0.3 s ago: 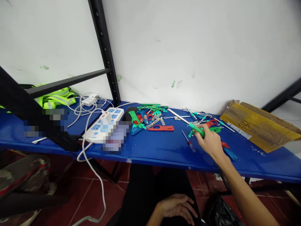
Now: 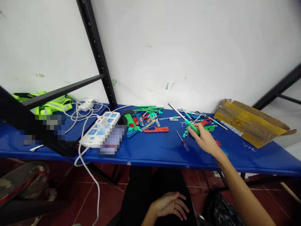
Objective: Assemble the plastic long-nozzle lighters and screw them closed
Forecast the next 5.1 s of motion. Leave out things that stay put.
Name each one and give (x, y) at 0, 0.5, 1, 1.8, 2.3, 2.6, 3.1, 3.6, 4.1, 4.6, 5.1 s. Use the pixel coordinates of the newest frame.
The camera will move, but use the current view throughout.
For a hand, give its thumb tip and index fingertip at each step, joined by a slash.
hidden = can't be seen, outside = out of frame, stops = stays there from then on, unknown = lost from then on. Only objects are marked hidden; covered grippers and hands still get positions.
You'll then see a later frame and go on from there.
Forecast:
green long-nozzle lighter: (187, 122) (201, 120) (212, 124) (254, 120) hidden hidden hidden hidden hidden hidden hidden
green lighter shell half: hidden hidden hidden hidden hidden hidden hidden (165, 109) (170, 123) stops
green lighter shell half: hidden hidden hidden hidden hidden hidden hidden hidden hidden (158, 108) (173, 120)
left hand: (177, 191)/(185, 200) (171, 187)/(177, 201) (172, 191)/(176, 197) (179, 206)/(181, 211) (178, 204)/(178, 207) (160, 125)/(160, 131) (149, 108)/(146, 105) (162, 110)/(164, 107) (154, 113)/(154, 113) (158, 107)/(159, 106) (160, 109)/(162, 109)
right hand: (189, 130)/(191, 129) (201, 126)/(201, 132) (204, 130)/(202, 131) (250, 128)/(254, 133) (230, 116)/(231, 113) (178, 116)/(176, 115) (162, 122)/(163, 122) (174, 111)/(171, 108) (175, 118)/(175, 119) (174, 112)/(169, 116) (173, 121)/(170, 116)

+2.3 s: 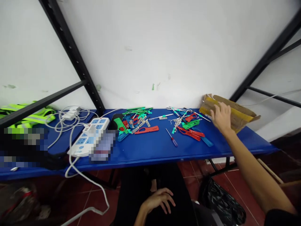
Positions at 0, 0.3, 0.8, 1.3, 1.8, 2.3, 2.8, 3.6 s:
green lighter shell half: hidden hidden hidden (153, 110) (158, 122) stops
green lighter shell half: hidden hidden hidden hidden hidden (146, 109) (161, 119) (155, 142)
left hand: (172, 194)/(173, 197) (148, 126)/(150, 131) (138, 110)/(134, 107) (150, 111)/(152, 108) (143, 114)/(144, 114) (146, 108)/(147, 107) (146, 110)/(149, 111) (134, 117)/(134, 118)
right hand: (210, 110)/(211, 107) (165, 114)/(164, 114) (151, 122)/(153, 122) (161, 111)/(159, 108) (164, 117)/(164, 118) (161, 111)/(158, 115) (160, 120)/(158, 115) (160, 121)/(162, 120)

